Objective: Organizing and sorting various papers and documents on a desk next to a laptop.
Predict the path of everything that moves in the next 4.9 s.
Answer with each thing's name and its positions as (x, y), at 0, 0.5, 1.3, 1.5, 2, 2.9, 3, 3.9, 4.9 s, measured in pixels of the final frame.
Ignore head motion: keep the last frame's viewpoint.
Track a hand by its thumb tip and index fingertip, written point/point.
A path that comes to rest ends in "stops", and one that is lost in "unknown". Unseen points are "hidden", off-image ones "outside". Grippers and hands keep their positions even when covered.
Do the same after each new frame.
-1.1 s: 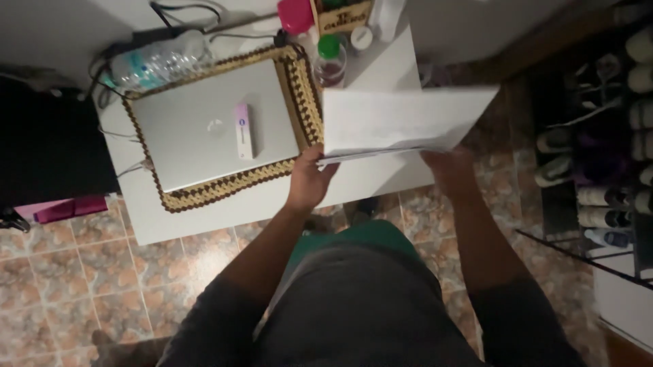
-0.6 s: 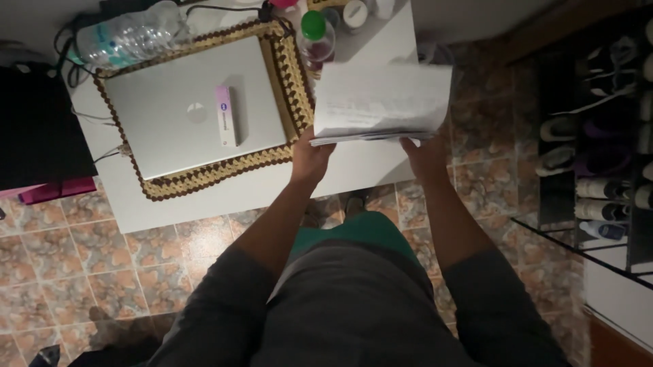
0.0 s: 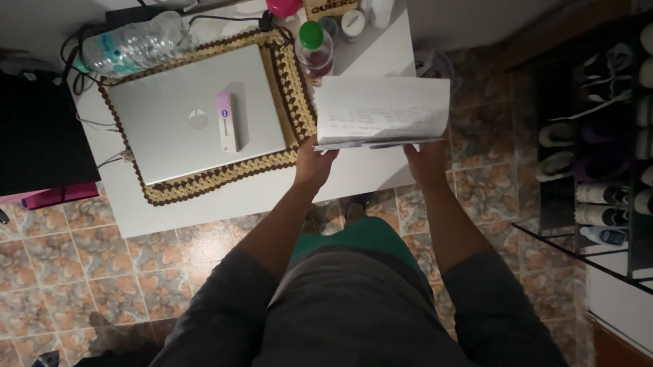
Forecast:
stack of white papers: (383, 114) (456, 92) (372, 92) (368, 169) (386, 148) (392, 131) stops
left hand: (337, 149)/(334, 138) (344, 170)/(321, 121) (301, 129)/(298, 112) (318, 159)/(324, 153) (347, 133)/(351, 109) (369, 86)/(370, 79) (371, 83)/(369, 79) (228, 209)/(220, 202) (151, 194)/(129, 186)
right hand: (402, 143)/(416, 119) (460, 147)/(488, 115) (490, 200)/(495, 184) (421, 220)/(490, 190) (416, 176)/(423, 157) (432, 167)/(442, 156) (430, 165)/(441, 152) (379, 162)/(391, 143) (258, 128)/(269, 109)

